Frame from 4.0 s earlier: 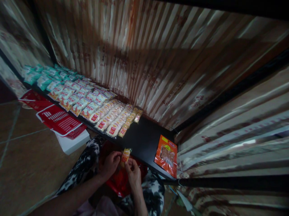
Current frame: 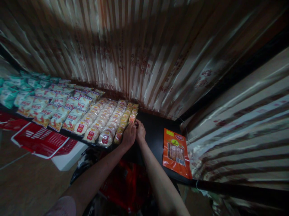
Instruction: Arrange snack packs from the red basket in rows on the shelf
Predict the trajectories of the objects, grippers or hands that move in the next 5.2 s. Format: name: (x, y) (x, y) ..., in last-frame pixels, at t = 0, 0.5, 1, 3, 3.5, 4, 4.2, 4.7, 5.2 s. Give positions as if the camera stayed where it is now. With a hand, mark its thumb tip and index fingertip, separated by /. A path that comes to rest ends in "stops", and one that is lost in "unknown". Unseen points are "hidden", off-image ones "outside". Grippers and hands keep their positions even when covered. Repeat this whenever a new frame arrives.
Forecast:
left hand: (134, 127)/(137, 124) (133, 141)/(136, 136) (125, 165)/(129, 157) (109, 171)/(108, 170) unknown
right hand: (135, 125)/(136, 120) (136, 135)/(134, 129) (128, 156)/(124, 149) unknown

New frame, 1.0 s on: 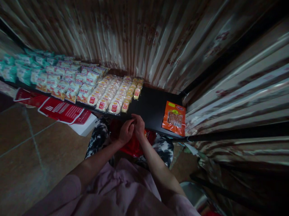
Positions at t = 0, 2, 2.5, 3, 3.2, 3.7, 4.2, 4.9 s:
small yellow snack pack with red label: hidden hidden hidden hidden hidden (127, 135) (130, 136) (134, 132)
left hand: (133, 125)/(135, 121) (119, 134)/(118, 135) unknown

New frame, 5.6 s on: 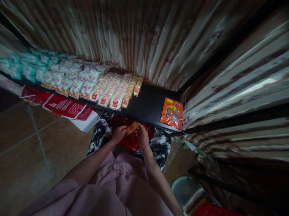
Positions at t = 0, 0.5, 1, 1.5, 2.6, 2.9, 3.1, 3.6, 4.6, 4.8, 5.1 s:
small yellow snack pack with red label: (131, 128) (132, 130) (132, 125) (132, 124) (135, 108) (135, 105) (137, 102) (137, 97) (137, 95) stops
left hand: (125, 130)/(129, 129) (125, 125)/(127, 123) (128, 123)/(127, 120) (129, 125)/(129, 123) (129, 112)/(131, 109) (131, 110)/(132, 105) (134, 108)/(134, 103) (138, 105)/(139, 100) (139, 101)/(139, 96) stops
right hand: (141, 126)/(138, 124) (138, 130)/(136, 129) (135, 130)/(136, 129) (134, 129)/(135, 129) (135, 113)/(135, 111) (135, 108)/(135, 107) (136, 105)/(136, 106) (138, 101)/(137, 100) (138, 97)/(138, 96) stops

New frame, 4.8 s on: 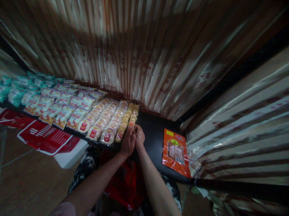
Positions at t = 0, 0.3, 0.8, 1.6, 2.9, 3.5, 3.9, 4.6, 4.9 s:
left hand: (134, 136)/(134, 128) (134, 136)/(134, 128) (134, 135)/(135, 128) (136, 148)/(138, 142) (114, 169)/(112, 167) (111, 169)/(111, 168) (109, 177)/(111, 176) (111, 184)/(116, 173) (111, 187)/(117, 175)
right hand: (133, 128)/(133, 127) (134, 129)/(134, 128) (135, 131)/(133, 130) (137, 144)/(135, 140) unknown

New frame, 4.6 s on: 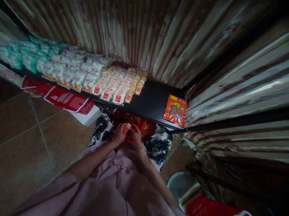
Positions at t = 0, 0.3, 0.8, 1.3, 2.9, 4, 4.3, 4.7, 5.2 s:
small yellow snack pack with red label: (127, 127) (129, 128) (130, 128) (130, 129) (129, 126) (137, 118) (141, 109) (142, 105) (142, 100)
left hand: (124, 130)/(127, 124) (124, 131)/(128, 125) (126, 132)/(128, 127) (128, 131)/(128, 127) (126, 129)/(128, 128) (130, 124)/(133, 123) (133, 116)/(137, 113) (137, 112)/(141, 110) (140, 109)/(143, 106)
right hand: (131, 129)/(132, 124) (132, 129)/(134, 125) (131, 133)/(132, 128) (132, 132)/(132, 128) (133, 130)/(132, 128) (135, 123)/(135, 120) (140, 114)/(141, 112) (142, 109)/(143, 106) (142, 105)/(143, 102)

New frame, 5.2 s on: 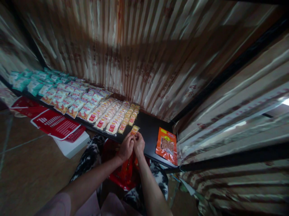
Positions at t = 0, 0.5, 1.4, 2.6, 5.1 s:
small yellow snack pack with red label: (134, 131) (133, 127) (132, 125) stops
left hand: (132, 141)/(135, 138) (133, 134)/(135, 130) (132, 131)/(134, 128) (133, 131)/(134, 128) unknown
right hand: (134, 136)/(134, 133) (133, 131)/(134, 128) (133, 129)/(134, 124) (132, 129)/(132, 125) unknown

